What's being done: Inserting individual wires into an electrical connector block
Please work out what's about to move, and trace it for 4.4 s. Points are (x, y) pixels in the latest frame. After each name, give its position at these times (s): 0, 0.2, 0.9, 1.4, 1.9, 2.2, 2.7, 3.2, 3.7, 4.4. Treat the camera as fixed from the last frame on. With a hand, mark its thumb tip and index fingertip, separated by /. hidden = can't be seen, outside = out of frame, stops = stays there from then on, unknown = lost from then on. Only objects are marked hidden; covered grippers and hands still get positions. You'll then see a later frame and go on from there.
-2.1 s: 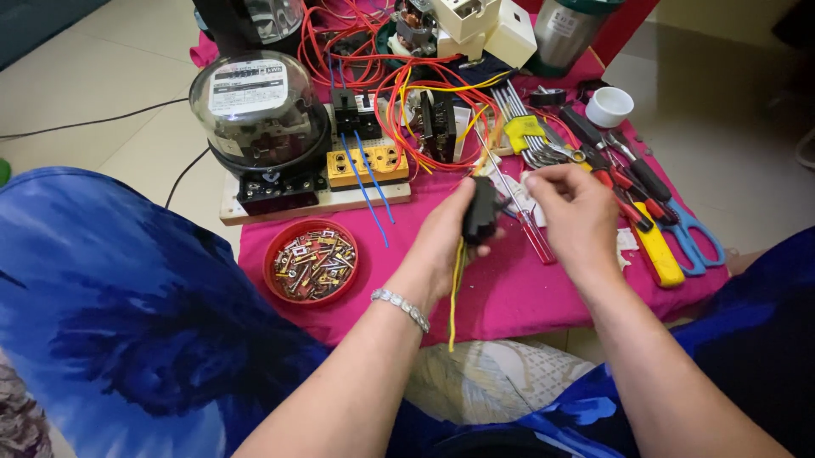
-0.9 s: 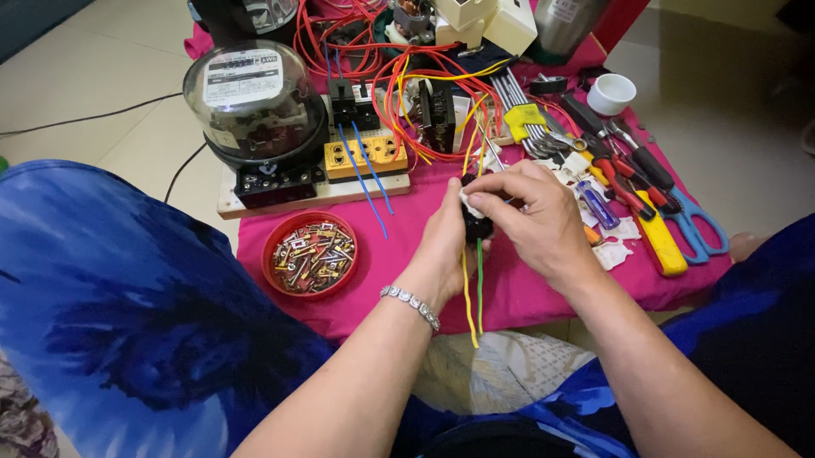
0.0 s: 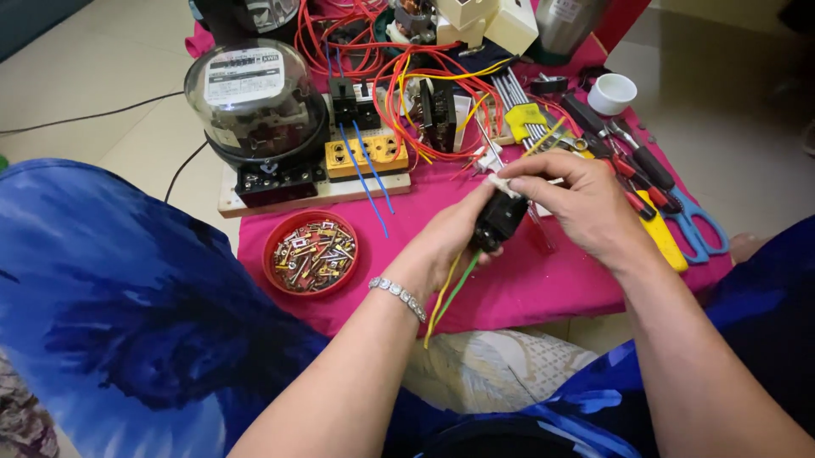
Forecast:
black connector block with yellow and green wires: (499, 216) (485, 202) (483, 201) (454, 191) (484, 194) (467, 188) (450, 183) (483, 192) (476, 189) (479, 186)
small white wipe: (504, 186) (514, 185) (507, 184) (463, 203) (492, 181) (479, 189) (471, 194) (501, 176) (498, 186) (513, 183)
left hand: (492, 174)/(501, 206) (475, 163)/(488, 192) (466, 168)/(479, 194) (428, 157)/(451, 182) (470, 164)/(486, 184) (449, 158)/(467, 171) (429, 155)/(441, 166) (477, 165)/(461, 164) (469, 164)/(453, 164) (482, 169)/(463, 159)
right hand: (511, 188)/(505, 173) (518, 184)/(513, 171) (506, 181)/(506, 171) (472, 207)/(472, 192) (498, 182)/(501, 167) (485, 190)/(485, 181) (477, 197)/(475, 190) (506, 186)/(501, 167) (507, 183)/(505, 173) (508, 189)/(510, 178)

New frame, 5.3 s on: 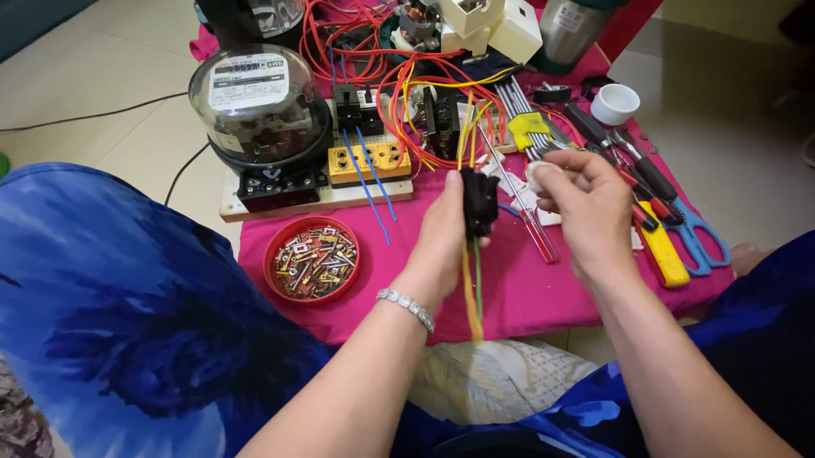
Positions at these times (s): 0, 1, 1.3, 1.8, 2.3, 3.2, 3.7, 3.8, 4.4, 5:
black connector block with yellow and green wires: (479, 202) (489, 214) (486, 223) (483, 221) (497, 224) (484, 218) (489, 219) (486, 219) (509, 224) (504, 219)
small white wipe: (535, 174) (516, 177) (494, 197) (494, 201) (511, 188) (497, 199) (503, 194) (500, 197) (521, 184) (511, 202)
left hand: (452, 173)/(478, 193) (474, 183)/(499, 208) (478, 181)/(492, 208) (478, 181)/(475, 223) (494, 187)/(493, 231) (479, 189)/(474, 232) (479, 186)/(479, 227) (478, 187)/(478, 228) (496, 195)/(494, 235) (496, 190)/(490, 216)
right hand: (540, 171)/(546, 158) (514, 184)/(517, 165) (492, 203)/(492, 186) (493, 209)/(496, 196) (509, 195)/(512, 182) (494, 212)/(496, 195) (497, 199)/(503, 188) (492, 207)/(498, 191) (520, 181)/(528, 173) (507, 193)/(506, 189)

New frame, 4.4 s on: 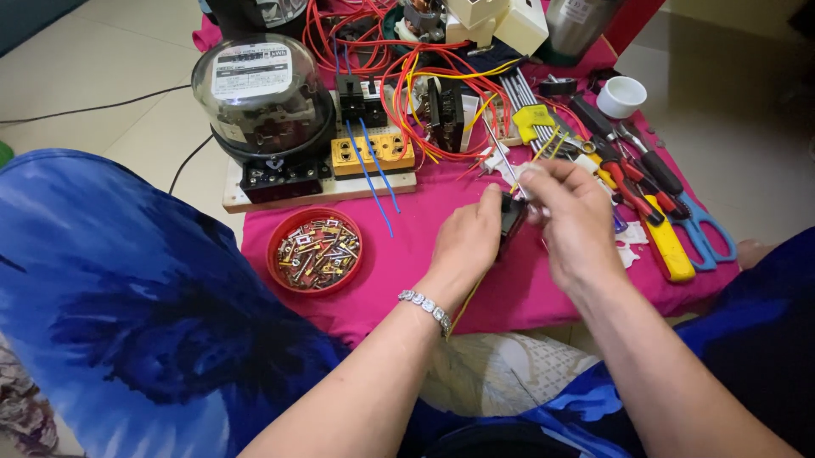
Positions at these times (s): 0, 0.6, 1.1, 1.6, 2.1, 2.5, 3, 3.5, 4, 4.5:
black connector block with yellow and green wires: (511, 216) (505, 211) (497, 200) (495, 199) (503, 211) (472, 180) (481, 194) (474, 183) (491, 201) (491, 199)
small white wipe: (523, 176) (513, 195) (511, 182) (513, 188) (507, 189) (517, 174) (493, 183) (474, 201) (492, 186) (494, 191)
left hand: (498, 187)/(495, 228) (498, 181)/(492, 209) (484, 170)/(482, 204) (476, 170)/(482, 217) (486, 191)/(480, 212) (443, 155)/(464, 191) (460, 158)/(482, 183) (452, 154)/(472, 177) (481, 164)/(488, 179) (486, 165)/(478, 175)
right hand: (522, 172)/(531, 164) (509, 185)/(508, 181) (514, 184)/(512, 170) (508, 195)/(510, 179) (504, 195)/(504, 177) (517, 176)/(519, 160) (494, 188)/(500, 179) (480, 205)/(483, 191) (496, 185)/(498, 169) (497, 186)/(493, 174)

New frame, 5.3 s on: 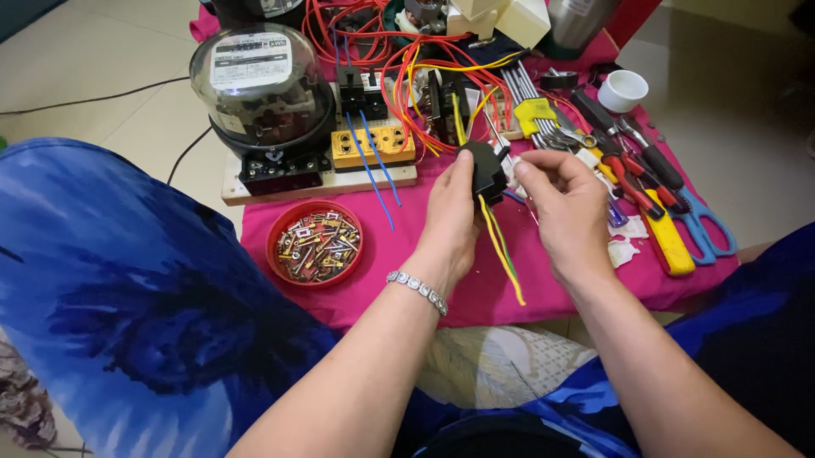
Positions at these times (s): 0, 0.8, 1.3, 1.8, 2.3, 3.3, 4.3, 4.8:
black connector block with yellow and green wires: (485, 172) (475, 179) (469, 175) (465, 166) (457, 157) (480, 161) (479, 175) (476, 172)
small white wipe: (514, 167) (479, 176) (478, 181) (482, 187) (533, 159) hidden (468, 189) (472, 182)
left hand: (461, 149)/(469, 160) (453, 147)/(464, 164) (443, 144)/(456, 157) (442, 141)/(448, 149) (430, 134)/(437, 136) (454, 144)/(467, 144) (467, 141)/(478, 171) (463, 144)/(479, 173)
right hand: (519, 170)/(522, 157) (486, 182)/(480, 173) (486, 185)/(479, 180) (488, 187)/(485, 180) (545, 157)/(542, 152) (501, 176)/(498, 171) (475, 195)/(473, 180) (480, 187)/(478, 175)

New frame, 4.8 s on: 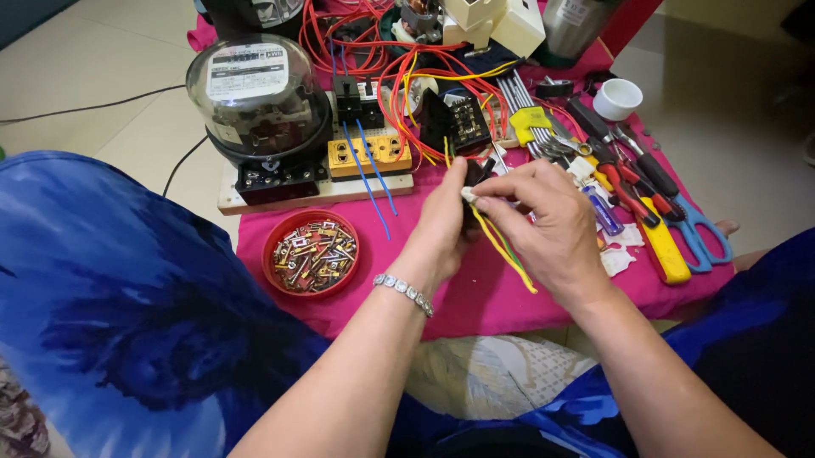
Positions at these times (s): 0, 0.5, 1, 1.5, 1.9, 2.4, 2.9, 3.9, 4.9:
black connector block with yellow and green wires: (474, 183) (464, 182) (477, 166) (467, 175) (467, 160) (464, 162) (472, 162) (462, 163) (469, 175)
small white wipe: (469, 195) (481, 188) (505, 175) (499, 185) (498, 193) (492, 204) (492, 209) (506, 189) (494, 181)
left hand: (461, 157)/(477, 184) (442, 152)/(461, 178) (453, 134)/(475, 148) (468, 140)/(473, 151) (496, 152)/(465, 141) (484, 154)/(458, 139) (499, 160)/(474, 138) (480, 154)/(462, 146) (481, 150)/(471, 166)
right hand: (477, 199)/(475, 188) (491, 193)/(489, 183) (510, 187)/(511, 175) (503, 194)/(505, 174) (502, 196)/(501, 188) (499, 199)/(494, 204) (499, 205)/(495, 205) (508, 181)/(504, 184) (496, 190)/(498, 175)

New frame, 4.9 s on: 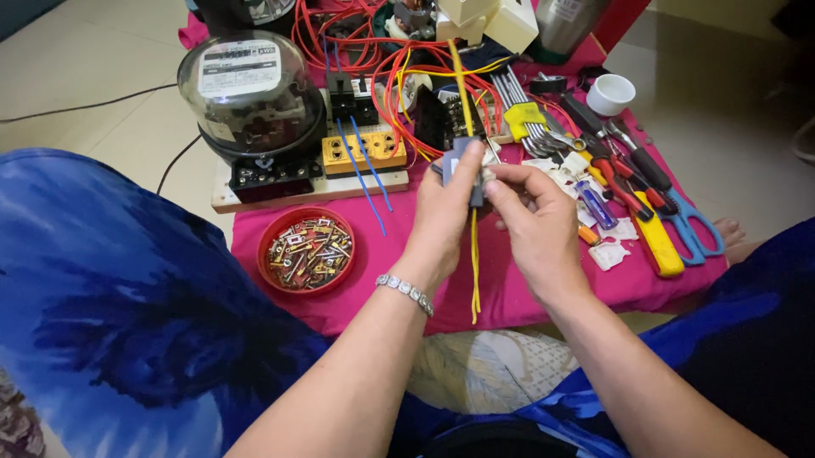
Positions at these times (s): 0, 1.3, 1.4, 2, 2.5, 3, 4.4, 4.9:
black connector block with yellow and green wires: (463, 170) (481, 196) (481, 195) (478, 187) (479, 187) (478, 188) (483, 192) (484, 189)
small white wipe: (488, 177) (511, 172) (512, 172) hidden hidden hidden hidden hidden
left hand: (474, 146)/(465, 162) (505, 181)/(488, 189) (505, 180)/(488, 187) (510, 188)/(488, 183) (511, 191)/(487, 181) (508, 196)/(485, 181) (517, 203)/(490, 186) (515, 200)/(490, 185)
right hand: (490, 186)/(492, 170) (514, 177)/(511, 171) (515, 172)/(512, 169) (516, 174)/(513, 175) (515, 180)/(513, 174) (514, 183)/(512, 175) (512, 197)/(512, 194) (509, 191)/(509, 182)

